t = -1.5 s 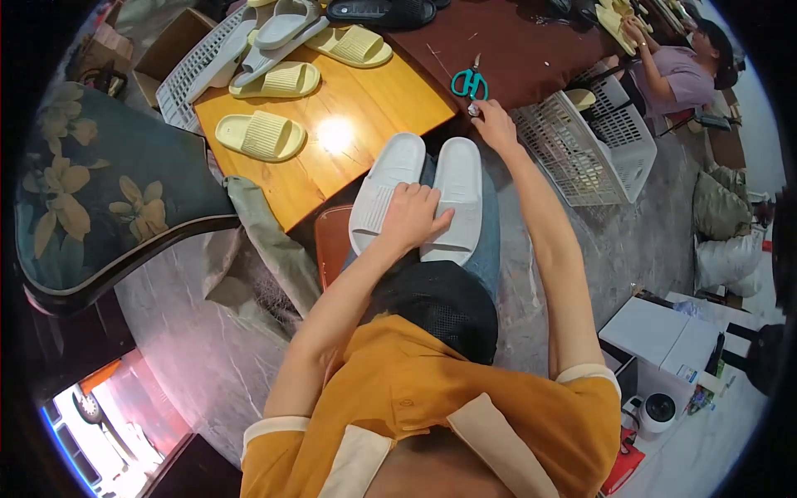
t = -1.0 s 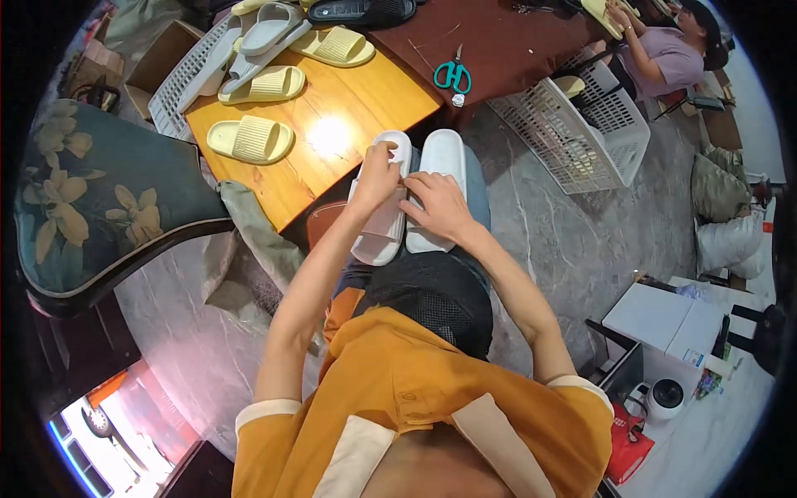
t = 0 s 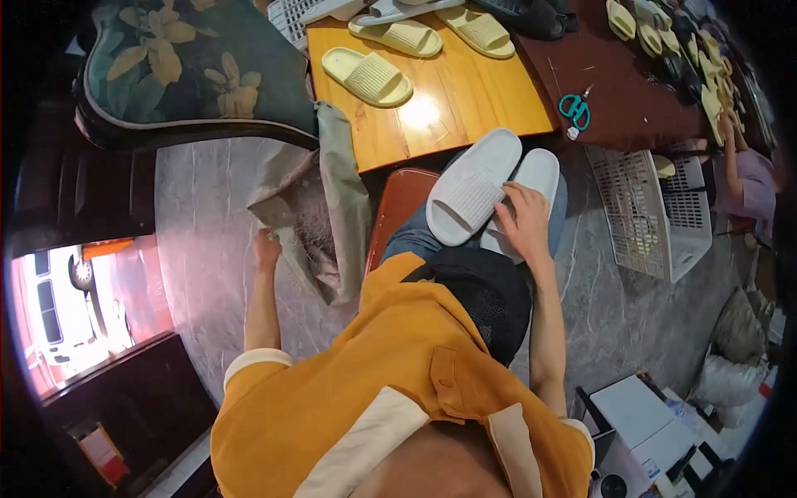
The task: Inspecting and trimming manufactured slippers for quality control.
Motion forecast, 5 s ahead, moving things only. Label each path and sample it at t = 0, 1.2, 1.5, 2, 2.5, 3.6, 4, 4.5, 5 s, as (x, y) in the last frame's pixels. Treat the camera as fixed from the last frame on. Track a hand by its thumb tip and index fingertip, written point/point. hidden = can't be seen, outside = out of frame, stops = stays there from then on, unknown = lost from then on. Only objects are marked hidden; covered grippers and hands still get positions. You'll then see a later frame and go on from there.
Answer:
white slipper: (473, 187) (477, 184) (509, 249) (561, 199) (621, 185) hidden hidden hidden hidden
white slipper: (526, 203) (567, 238) (551, 273) (579, 244) (619, 232) hidden hidden hidden hidden
teal-handled scissors: (575, 108) (575, 108) (575, 108) (575, 108) (575, 108) (575, 108) (583, 106) (580, 129) (532, 243)
yellow slipper: (367, 77) (367, 77) (367, 77) (367, 77) (367, 77) (367, 77) (401, 96) (459, 142) (466, 157)
yellow slipper: (400, 36) (400, 36) (400, 36) (400, 36) (400, 36) (400, 36) (439, 70) (509, 140) (512, 157)
left hand: (276, 233)/(269, 228) (426, 164)/(451, 150) (481, 204)/(513, 211) (446, 136)/(441, 131) (317, 202)/(315, 199) (394, 60)/(379, 40) (441, 77)/(423, 83) (505, 140)/(483, 141) (516, 162)/(503, 151)
right hand: (499, 207)/(506, 191) (612, 271)/(616, 245) (584, 268)/(580, 241) (598, 259)/(592, 242) (615, 266)/(607, 249) (635, 98)/(634, 93) (574, 117)/(582, 113) (578, 145)/(582, 130) (530, 257)/(541, 231)

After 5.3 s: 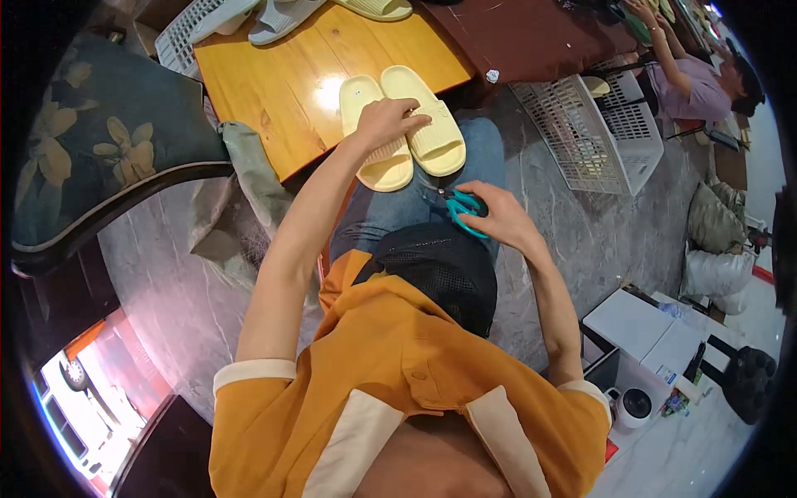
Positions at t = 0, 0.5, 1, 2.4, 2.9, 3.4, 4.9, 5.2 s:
teal-handled scissors: (460, 205) (434, 208) (430, 86) (406, 70) stops
yellow slipper: (375, 136) (375, 135) (355, 172) (355, 177) stops
yellow slipper: (423, 120) (425, 119) (405, 144) (403, 148) (403, 151) (404, 150) (402, 152) (395, 154)
left hand: (430, 121)/(414, 115) (432, 121)/(415, 114) (403, 150)/(387, 146) (343, 134)/(340, 132) (345, 131)/(343, 129) (338, 127)/(333, 125) (349, 156)/(342, 135) (325, 142)/(336, 130)
right hand: (463, 216)/(463, 189) (442, 213)/(432, 188) (429, 93)/(434, 82) (370, 175)/(365, 157) (370, 175)/(365, 157) (369, 176)/(363, 157) (376, 146)/(374, 142) (366, 151)/(367, 115)

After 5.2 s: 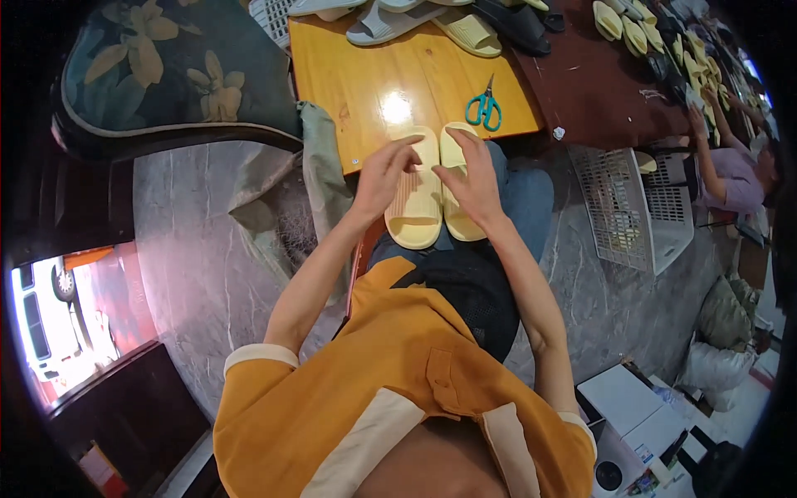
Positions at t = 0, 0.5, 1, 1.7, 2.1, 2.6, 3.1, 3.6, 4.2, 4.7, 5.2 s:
teal-handled scissors: (484, 107) (484, 107) (484, 107) (484, 107) (484, 107) (484, 107) (484, 107) (483, 118) (535, 50) (485, 126) (452, 218)
yellow slipper: (413, 189) (406, 189) (413, 188) (450, 211) (477, 218) (607, 111) (640, 28) (640, 28) (640, 28) (640, 28) hidden
yellow slipper: (463, 181) (461, 178) (476, 182) (515, 233) (530, 251) (619, 147) (643, 33) (643, 33) (643, 33) (643, 33) hidden
black slipper: (514, 26) (514, 26) (514, 26) (514, 26) (514, 26) (514, 26) (514, 26) (514, 26) (510, 24) (479, 86) (436, 119)
black slipper: hidden hidden hidden (552, 13) (552, 13) (552, 13) (552, 13) (552, 13) (552, 13) (537, 69) (516, 135)
light grey ribbed slipper: hidden hidden hidden outside outside outside outside outside outside (429, 21) (389, 41)
light grey ribbed slipper: hidden hidden hidden outside outside outside outside outside outside outside (468, 19)
grey ribbed slipper: hidden hidden hidden outside outside outside outside (393, 10) (405, 17) (409, 61) (380, 105)
grey ribbed slipper: (391, 21) (391, 21) (391, 21) (391, 21) (391, 21) (391, 21) (391, 21) (391, 21) (401, 26) (406, 69) (376, 133)
grey slipper with sole label: outside outside outside outside outside outside outside outside outside (348, 18) (324, 53)
yellow slipper: hidden hidden hidden outside outside outside outside outside outside (509, 26) (497, 68)
yellow slipper: hidden hidden hidden hidden hidden hidden hidden hidden hidden (524, 12) (539, 79)
yellow slipper: hidden hidden hidden hidden hidden outside outside outside outside outside (416, 16)
yellow slipper: hidden hidden hidden hidden hidden hidden hidden hidden hidden outside (485, 1)
left hand: (404, 151)/(415, 142) (271, 231)/(261, 226) (395, 225)/(373, 188) (402, 178)/(423, 173) (452, 162)/(466, 162) (475, 149)/(480, 129) (408, 68)/(401, 52) outside (410, 17)/(387, 5) (403, 59)/(396, 54) (354, 107)/(358, 87)
right hand: (439, 171)/(448, 138) (468, 218)/(483, 168) (506, 213)/(512, 198) (559, 221)/(552, 205) (562, 238)/(551, 225) (626, 162)/(619, 155) (525, 85)/(525, 81) (486, 108)/(495, 102) (540, 40)/(534, 30) (495, 112)/(494, 102) (455, 200)/(445, 185)

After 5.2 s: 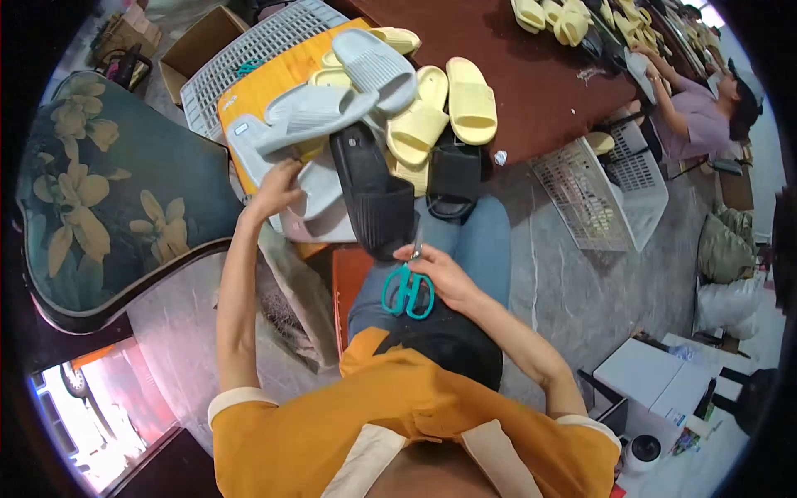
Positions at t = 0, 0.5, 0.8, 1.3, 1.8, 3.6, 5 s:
teal-handled scissors: (410, 283) (444, 268) (434, 273) (446, 289) (417, 286) (466, 289) (454, 182)
black slipper: (372, 189) (398, 187) (398, 187) (383, 208) (387, 221) (360, 263) (359, 293)
black slipper: (455, 177) (455, 177) (456, 177) (444, 207) (444, 209) (436, 267) (436, 267)
grey ribbed slipper: (318, 224) (306, 261) stops
left hand: (295, 192)/(295, 168) (428, 179)/(429, 147) (452, 173)/(442, 152) (433, 200)/(420, 182) (437, 201)/(424, 182) (414, 241)/(407, 233) (330, 347)/(333, 344)
right hand: (409, 264)/(396, 252) (443, 251)/(446, 232) (432, 277)/(437, 240) (499, 269)/(492, 264) (431, 293)/(429, 269) (456, 289)/(454, 270) (437, 159)/(441, 184)

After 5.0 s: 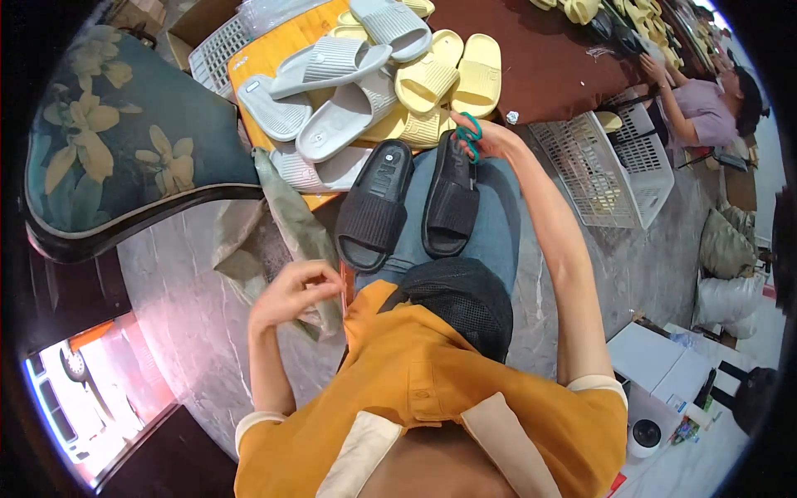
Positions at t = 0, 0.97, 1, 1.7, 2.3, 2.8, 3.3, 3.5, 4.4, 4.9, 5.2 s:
teal-handled scissors: (466, 133) (498, 210) (500, 213) (478, 222) (493, 254) (487, 260) (485, 256) (510, 213) (431, 62) (426, 58) (423, 57)
light grey ribbed slipper: (330, 65) (344, 69) (347, 71) (358, 140) (369, 184) (378, 196) stops
light grey ribbed slipper: (392, 24) (392, 24) (394, 25) (408, 111) (435, 153) (435, 172) (433, 171) (435, 182) stops
grey ribbed slipper: (346, 116) (346, 116) (346, 116) (346, 116) (346, 116) (346, 116) (346, 116) (346, 116) (355, 98) stops
left hand: (336, 292)/(339, 291) (321, 59)/(321, 55) (325, 59)/(330, 55) (418, 123)/(408, 117) (410, 140)/(407, 144) (411, 169)/(410, 173) (408, 172)/(408, 174) (421, 192)/(404, 194) (370, 89)/(342, 72) (371, 99)/(348, 86) (364, 95)/(352, 83)
right hand: (449, 112)/(453, 139) (485, 202)/(479, 205) (488, 204)/(482, 207) (469, 216)/(460, 215) (483, 274)/(470, 251) (477, 275)/(486, 257) (477, 272)/(473, 245) (497, 227)/(493, 205) (435, 53)/(435, 50) (417, 60)/(420, 59) (432, 58)/(430, 55)

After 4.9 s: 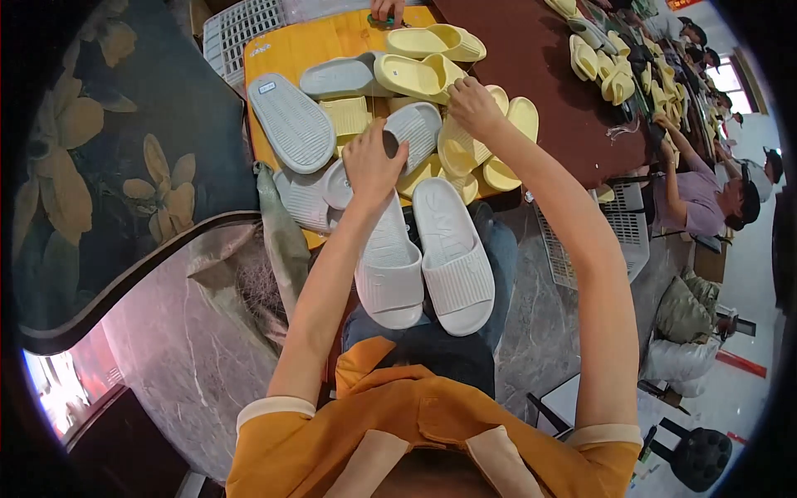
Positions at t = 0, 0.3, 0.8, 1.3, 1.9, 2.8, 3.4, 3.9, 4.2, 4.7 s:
teal-handled scissors: (476, 121) (473, 117) (425, 84) (443, 135) (480, 204) (383, 160) (367, 167) (447, 168) (512, 115) (504, 60)
grey slipper with sole label: (291, 122) (291, 122) (291, 122) (291, 122) (286, 107) (272, 137) (273, 129) (274, 125) (274, 132) (274, 132)
yellow slipper: (512, 144) (512, 144) (512, 144) (512, 144) (512, 144) (512, 144) (512, 144) (512, 144) (512, 161) (514, 158)
left hand: (405, 145)/(382, 121) (401, 142)/(390, 122) (386, 134)/(393, 130) (359, 150)/(357, 133) (266, 132)/(276, 127) (312, 160)/(308, 134) (329, 127)/(326, 129) (310, 158)/(306, 124) (417, 224)/(414, 190) (420, 231)/(421, 197)
right hand: (460, 113)/(462, 111) (478, 118)/(477, 114) (427, 108)/(412, 92) (450, 142)/(443, 119) (485, 212)/(485, 182) (390, 168)/(391, 142) (374, 174)/(380, 151) (447, 177)/(448, 152) (517, 119)/(522, 102) (498, 78)/(498, 73)

